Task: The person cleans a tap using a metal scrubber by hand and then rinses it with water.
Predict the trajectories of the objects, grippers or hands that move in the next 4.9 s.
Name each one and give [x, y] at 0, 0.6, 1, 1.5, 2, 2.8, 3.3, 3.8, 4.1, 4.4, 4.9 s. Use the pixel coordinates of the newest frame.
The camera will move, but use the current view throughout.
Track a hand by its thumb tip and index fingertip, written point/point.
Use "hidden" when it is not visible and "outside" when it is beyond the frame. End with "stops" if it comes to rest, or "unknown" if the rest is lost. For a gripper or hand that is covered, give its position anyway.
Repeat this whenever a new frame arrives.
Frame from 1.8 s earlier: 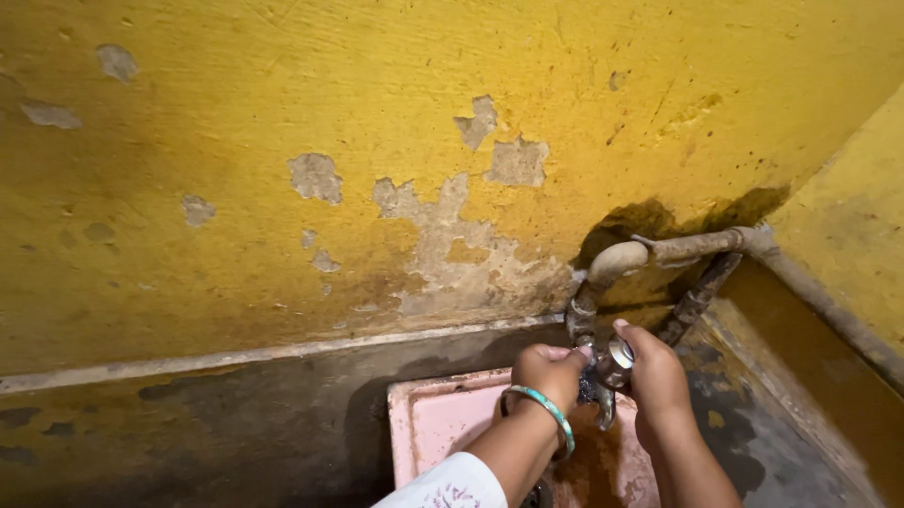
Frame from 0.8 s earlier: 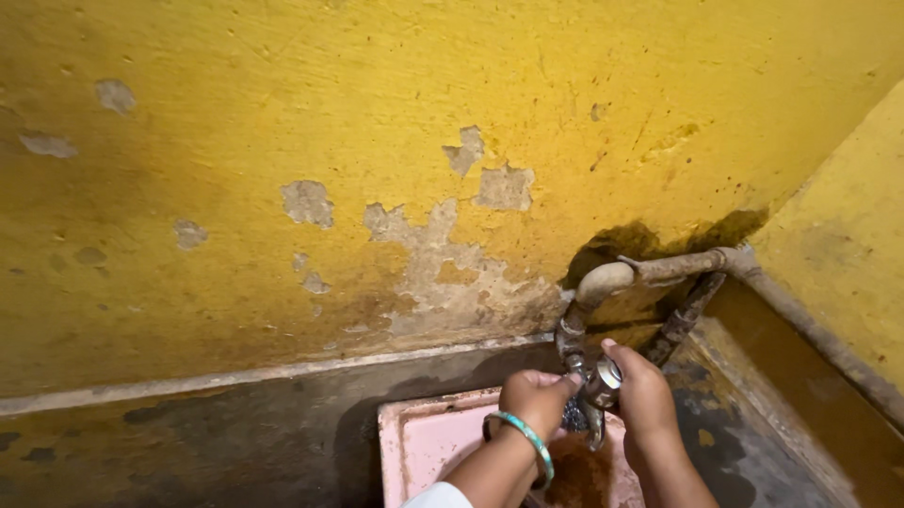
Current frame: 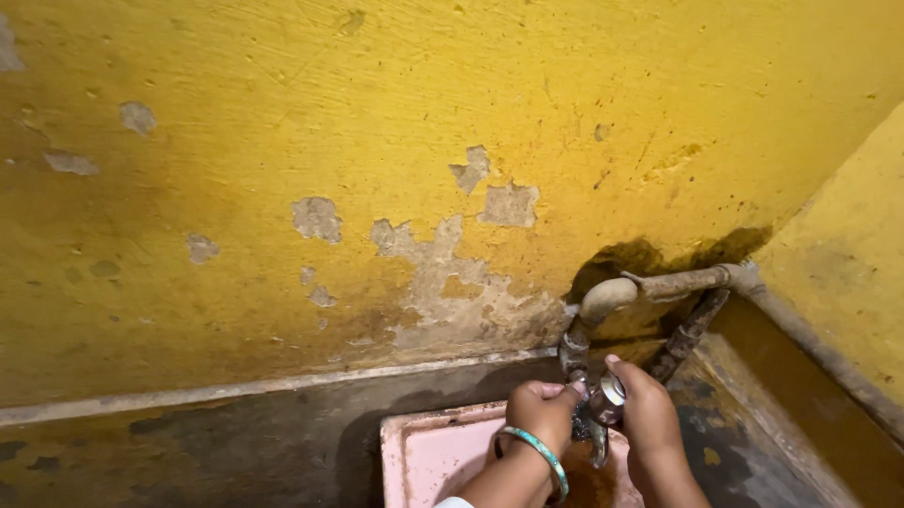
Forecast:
left hand: [581, 384]/[567, 392] [580, 399]/[566, 411] [579, 391]/[568, 402] [584, 390]/[570, 397] [581, 386]/[565, 395] [584, 385]/[567, 393] [584, 384]/[574, 395] [583, 387]/[572, 397] [582, 393]/[573, 405] stops

